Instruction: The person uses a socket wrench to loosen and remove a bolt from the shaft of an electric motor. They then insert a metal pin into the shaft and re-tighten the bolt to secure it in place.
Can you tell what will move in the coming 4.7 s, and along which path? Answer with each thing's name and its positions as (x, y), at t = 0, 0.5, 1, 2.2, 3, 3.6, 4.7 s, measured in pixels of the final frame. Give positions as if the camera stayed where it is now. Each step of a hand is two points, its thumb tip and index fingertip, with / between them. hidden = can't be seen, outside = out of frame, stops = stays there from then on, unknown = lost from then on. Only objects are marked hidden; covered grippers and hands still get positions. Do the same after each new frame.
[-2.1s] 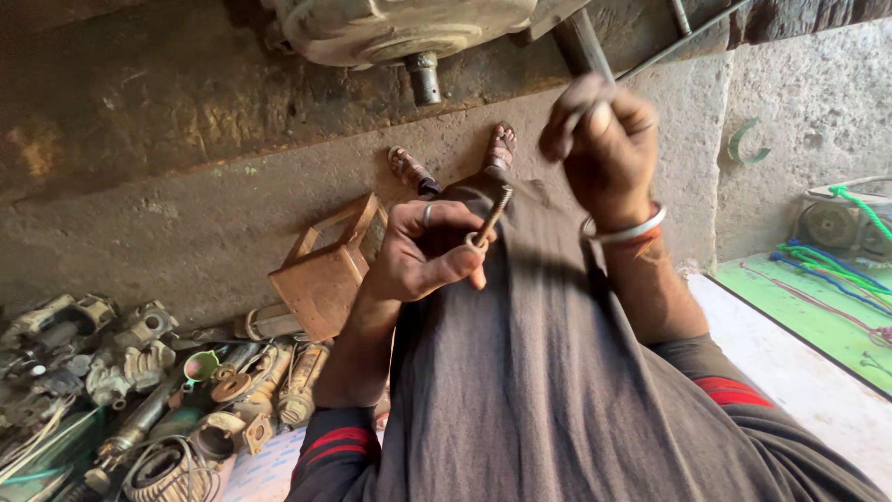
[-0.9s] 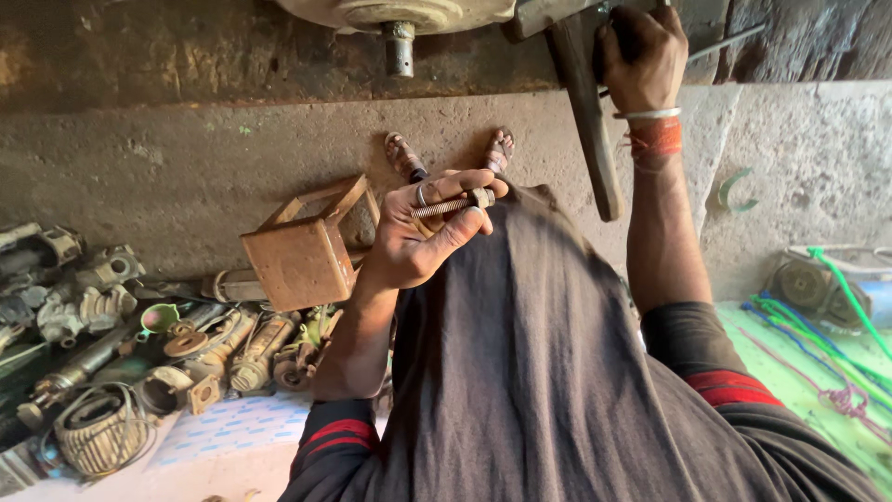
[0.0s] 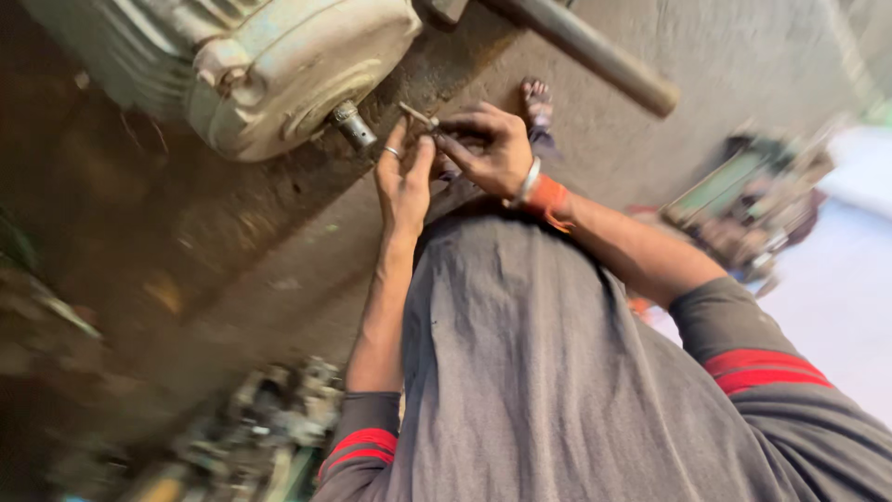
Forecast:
long metal bolt: (420, 117) (410, 103) (393, 93) hidden hidden hidden hidden
left hand: (422, 140)/(414, 113) (402, 120)/(397, 95) (370, 125)/(369, 106) (387, 135)/(390, 122) (389, 130)/(393, 118) (389, 136)/(387, 108) (387, 127)/(387, 143)
right hand: (439, 142)/(441, 124) (429, 129)/(430, 107) (396, 116)/(397, 97) (427, 79)/(421, 83) (440, 82)/(429, 82) (433, 100)/(430, 98) (441, 98)/(437, 103)

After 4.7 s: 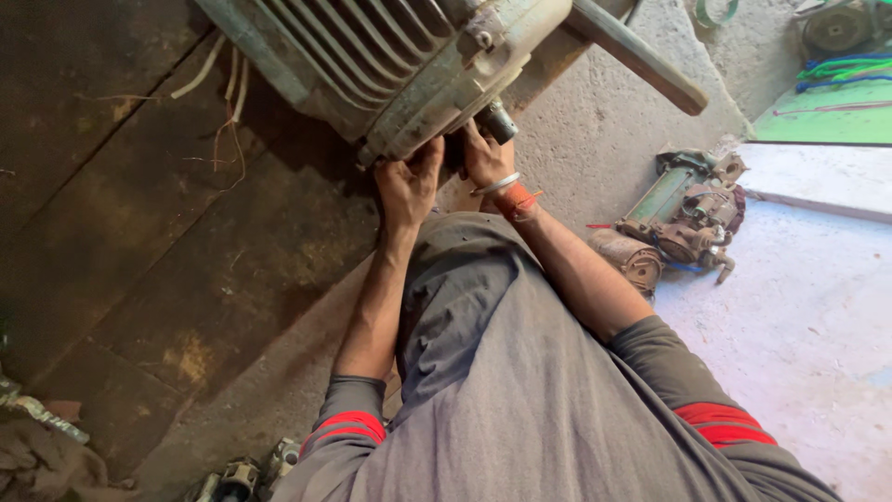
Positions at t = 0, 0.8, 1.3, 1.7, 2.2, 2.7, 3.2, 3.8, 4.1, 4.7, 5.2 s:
T-handle socket wrench: hidden outside outside (639, 147) (527, 205) (521, 185) (517, 181) (521, 187) (521, 190) (519, 201) (514, 201)
left hand: (439, 137)/(430, 155) (465, 119)/(457, 110) (450, 119)/(448, 112) (442, 110)/(454, 89) (438, 122)/(459, 101) (514, 204)/(529, 202) (539, 208)/(548, 209) (533, 208)/(542, 204) stops
right hand: (466, 115)/(459, 122) outside outside (680, 212)/(648, 189) (569, 258)/(566, 238) (571, 236)/(549, 221) (572, 253)/(576, 239) (566, 254)/(557, 253) (587, 268)/(570, 265) (566, 269)/(564, 259) (578, 257)/(560, 267)

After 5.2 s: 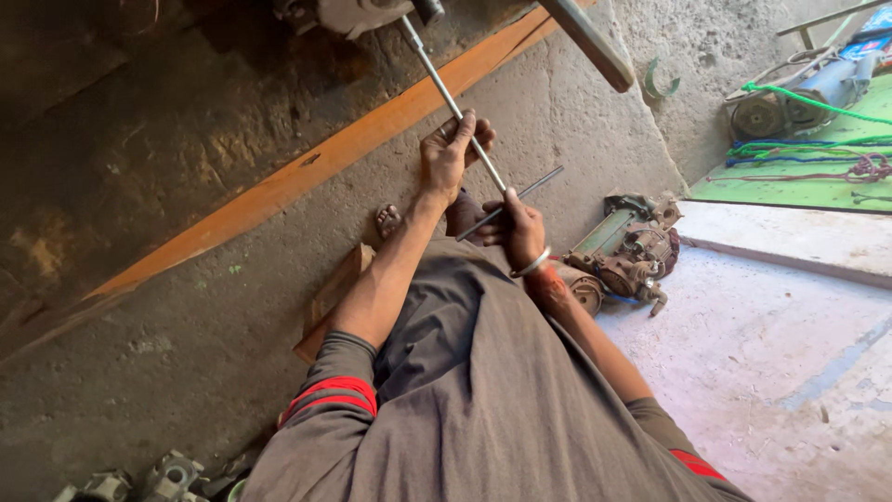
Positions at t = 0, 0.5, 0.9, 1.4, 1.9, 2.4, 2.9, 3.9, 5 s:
T-handle socket wrench: (456, 112) (463, 116) (459, 111) (451, 109) (447, 109) (444, 99) (456, 103) (486, 112) (481, 102)
left hand: (469, 117)/(480, 119) (466, 117)/(478, 107) (490, 172)/(475, 153) (490, 201)/(473, 222) (531, 216)/(507, 213) (573, 185)/(548, 163) (475, 189)/(470, 202) (629, 155)/(613, 151) (461, 190)/(468, 213)
right hand: (512, 194)/(494, 208) (482, 187)/(485, 181) (513, 164)/(481, 168) (518, 215)/(518, 193) (474, 196)/(477, 199) (475, 189)/(469, 176) (479, 209)/(485, 204) (532, 190)/(508, 192) (512, 197)/(525, 187)

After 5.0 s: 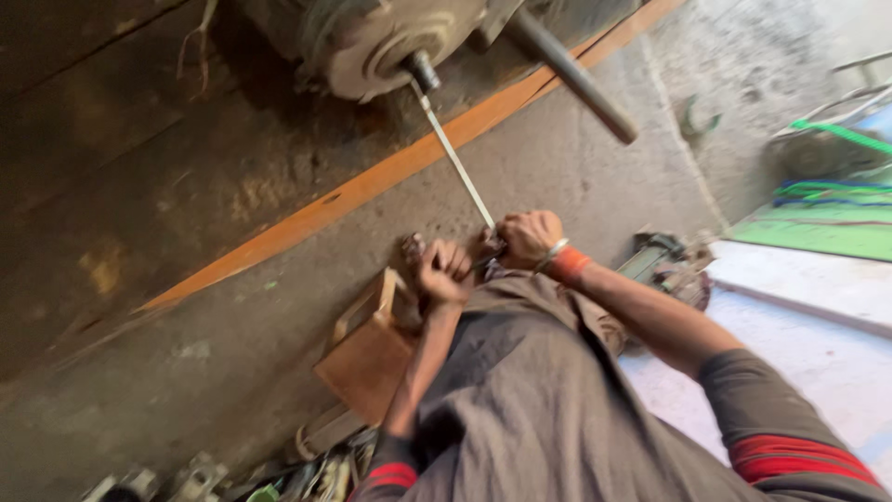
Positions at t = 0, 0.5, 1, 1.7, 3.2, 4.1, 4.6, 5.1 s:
left hand: (434, 242)/(442, 262) (590, 213)/(578, 222) (435, 224)/(441, 236) (435, 244)/(441, 265) (405, 88)/(404, 84) (408, 87)/(411, 88) (389, 83)/(388, 94) (395, 81)/(403, 81)
right hand: (490, 245)/(504, 236) (510, 232)/(485, 236) (482, 213)/(462, 223) (501, 249)/(506, 234) (489, 224)/(478, 230) (481, 210)/(472, 222) (487, 207)/(475, 217) (489, 200)/(477, 210)

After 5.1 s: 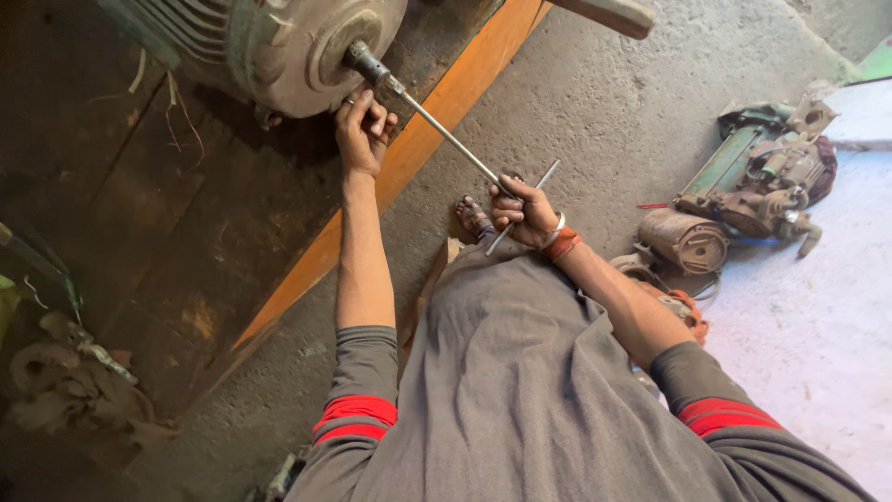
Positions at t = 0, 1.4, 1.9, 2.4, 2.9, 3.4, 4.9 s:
T-handle socket wrench: (450, 138) (473, 139) (462, 146) (475, 121) (494, 129) (484, 122) (455, 136)
left hand: (366, 94)/(374, 89) (368, 136)/(370, 124) (497, 183)/(515, 194) (553, 151)/(571, 170) (568, 168)/(561, 188) (574, 192)/(559, 208) (495, 147)/(486, 163)
right hand: (506, 176)/(496, 190) (547, 159)/(550, 179) (534, 166)/(536, 173) (578, 192)/(549, 202) (558, 200)/(547, 196) (553, 183)/(544, 162) (536, 193)/(539, 179)

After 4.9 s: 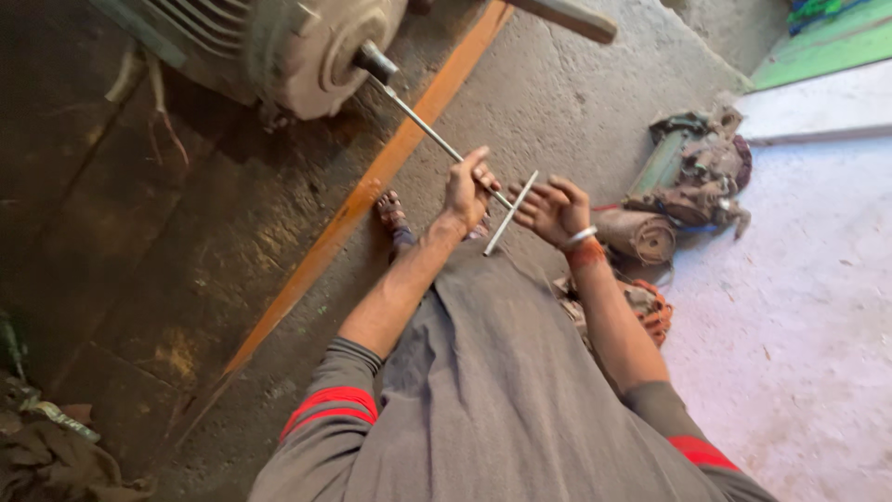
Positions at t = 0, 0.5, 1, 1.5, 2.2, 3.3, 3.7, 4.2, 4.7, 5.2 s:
T-handle socket wrench: (440, 141) (443, 137) (426, 144) (427, 150) (434, 141) (449, 145) (460, 165) (480, 189) (418, 259) (409, 278)
long metal bolt: hidden hidden hidden hidden hidden (374, 80) (383, 83) (423, 94) (538, 78) (461, 206)
left hand: (479, 149)/(472, 165) (480, 123)/(470, 149) (456, 131)/(456, 154) (453, 129)/(455, 149) (460, 120)/(462, 139) (476, 129)/(477, 149) (494, 160)/(484, 184) (523, 202)/(506, 223) (467, 251)/(459, 272) (472, 233)/(452, 217)
right hand: (523, 188)/(526, 175) (500, 228)/(492, 216) (493, 199)/(479, 202) (500, 237)/(486, 230) (535, 226)/(511, 208) (571, 189)/(563, 160) (569, 184)/(561, 169) (417, 107)/(421, 105) (550, 74)/(515, 62) (471, 216)/(440, 181)

